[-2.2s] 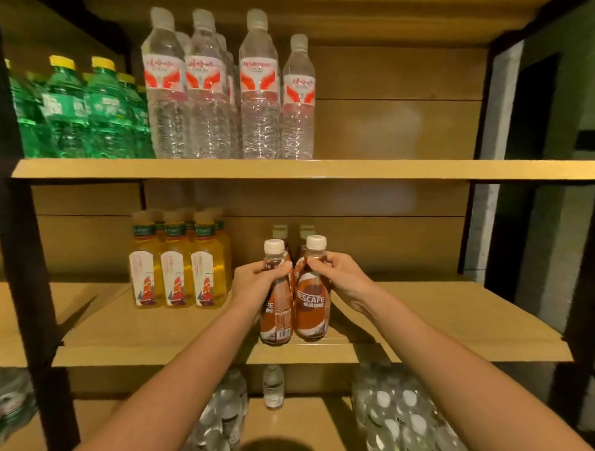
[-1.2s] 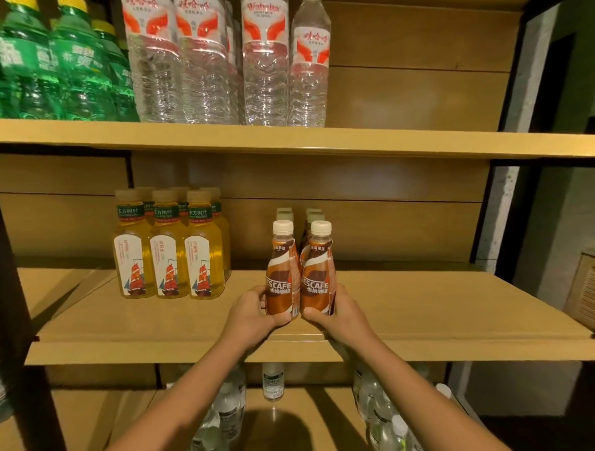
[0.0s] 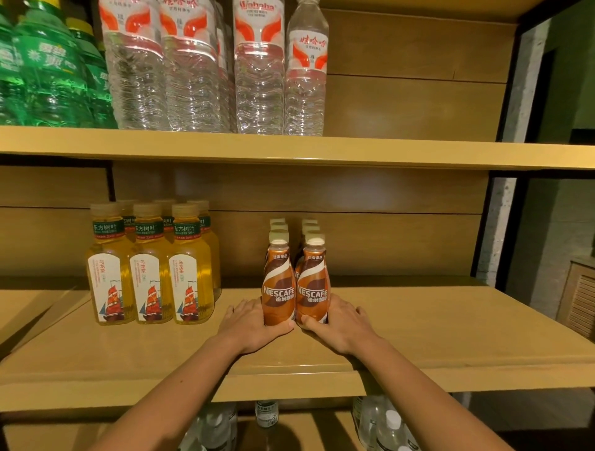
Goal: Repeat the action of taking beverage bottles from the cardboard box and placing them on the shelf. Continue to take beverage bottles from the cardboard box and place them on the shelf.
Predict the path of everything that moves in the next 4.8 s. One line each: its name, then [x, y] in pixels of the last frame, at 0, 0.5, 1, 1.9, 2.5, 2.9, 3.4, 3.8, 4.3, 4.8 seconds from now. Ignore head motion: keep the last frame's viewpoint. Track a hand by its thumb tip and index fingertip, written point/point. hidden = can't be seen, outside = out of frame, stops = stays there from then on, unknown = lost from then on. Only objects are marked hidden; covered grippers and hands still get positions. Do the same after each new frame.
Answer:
left hand: [296, 322]/[274, 300] [288, 336]/[255, 302] outside unknown
right hand: [297, 315]/[315, 303] [310, 329]/[342, 301] outside unknown

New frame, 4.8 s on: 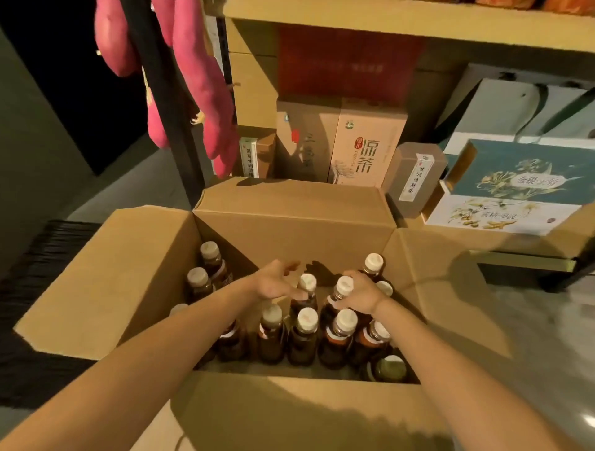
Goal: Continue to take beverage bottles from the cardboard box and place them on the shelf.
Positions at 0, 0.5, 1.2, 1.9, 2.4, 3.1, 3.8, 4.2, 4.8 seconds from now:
brown Nescafe coffee bottle: [304, 294] [305, 297] [292, 264] outside hidden hidden hidden hidden hidden
brown Nescafe coffee bottle: [338, 298] [332, 290] [325, 265] [60, 235] hidden hidden hidden hidden hidden
left hand: [307, 301]/[298, 266] [311, 308]/[310, 290] [301, 258]/[304, 251] outside unknown
right hand: [329, 305]/[335, 283] [320, 304]/[325, 288] [309, 267]/[317, 251] [33, 181]/[34, 149] unknown

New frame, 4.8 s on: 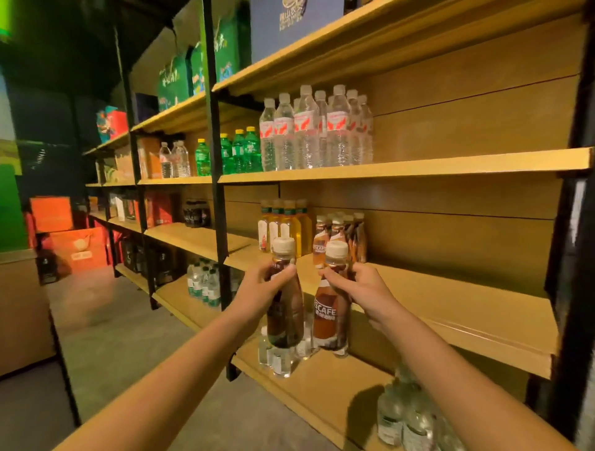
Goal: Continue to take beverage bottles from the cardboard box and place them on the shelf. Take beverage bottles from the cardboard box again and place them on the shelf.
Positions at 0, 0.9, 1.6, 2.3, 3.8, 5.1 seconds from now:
brown Nescafe coffee bottle: [284, 295] [357, 254] [368, 256] [388, 252] hidden hidden
brown Nescafe coffee bottle: [332, 298] [382, 259] [393, 260] [410, 255] hidden hidden
left hand: [299, 262]/[297, 260] [367, 238]/[366, 234] [368, 280]/[364, 272] [389, 272]/[380, 265] unknown
right hand: [324, 267]/[324, 266] [377, 241]/[380, 242] [373, 278]/[392, 283] [393, 271]/[420, 269] unknown

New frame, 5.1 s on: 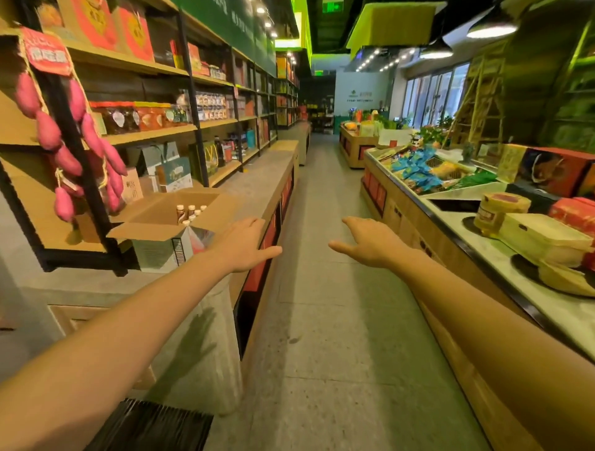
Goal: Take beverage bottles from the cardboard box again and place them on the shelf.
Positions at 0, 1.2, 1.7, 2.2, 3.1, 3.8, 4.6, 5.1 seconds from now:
brown Nescafe coffee bottle: hidden hidden [183, 246] [183, 246] [185, 243] [169, 206] [191, 206] [239, 340]
brown Nescafe coffee bottle: hidden hidden [191, 233] [191, 233] [190, 233] [176, 199] [182, 172] [193, 244]
left hand: [282, 246]/[263, 221] [207, 192]/[193, 186] [186, 216]/[169, 214] [191, 230]/[168, 228] [189, 236]/[180, 241] [169, 193]/[156, 202] [183, 171]/[168, 185] [212, 260]/[199, 288]
right hand: [326, 241]/[342, 216] [213, 184]/[211, 182] [189, 212]/[181, 211] [192, 227]/[175, 225] [191, 234]/[182, 235] [173, 197]/[162, 199] [173, 155]/[162, 168] [172, 220]/[163, 238]

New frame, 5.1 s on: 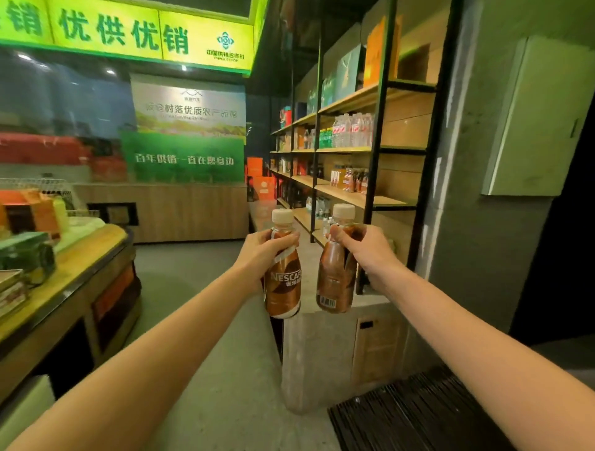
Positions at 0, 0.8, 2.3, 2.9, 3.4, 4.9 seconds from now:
brown Nescafe coffee bottle: [283, 266] [228, 199] [327, 176] [340, 176] [341, 175] [358, 181]
brown Nescafe coffee bottle: [337, 260] [251, 197] [332, 176] [345, 177] [349, 179] [362, 182]
left hand: [296, 232]/[293, 233] [233, 185]/[233, 184] [336, 173]/[339, 173] [352, 175]/[354, 174] [347, 187]/[351, 181] [362, 192]/[367, 192]
right hand: [324, 224]/[326, 231] [246, 182]/[247, 183] [340, 170]/[344, 171] [357, 174]/[358, 175] [351, 191]/[360, 190] [363, 194]/[376, 194]

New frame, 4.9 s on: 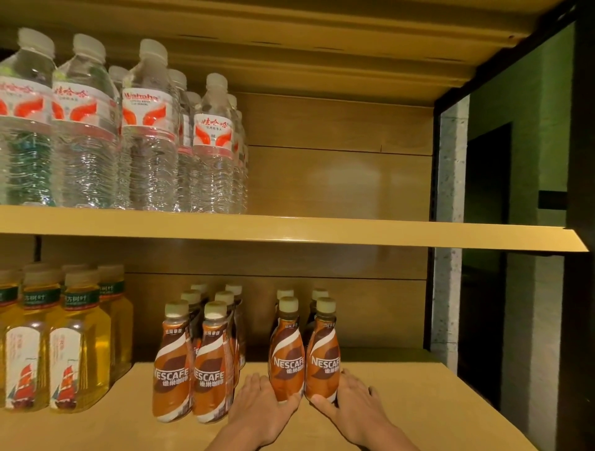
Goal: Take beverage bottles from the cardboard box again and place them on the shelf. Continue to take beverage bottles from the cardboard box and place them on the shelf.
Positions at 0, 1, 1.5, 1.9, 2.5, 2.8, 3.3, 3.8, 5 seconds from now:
brown Nescafe coffee bottle: [287, 353] [296, 411] hidden hidden hidden hidden hidden hidden hidden
brown Nescafe coffee bottle: [324, 353] [346, 411] hidden hidden hidden hidden hidden hidden hidden

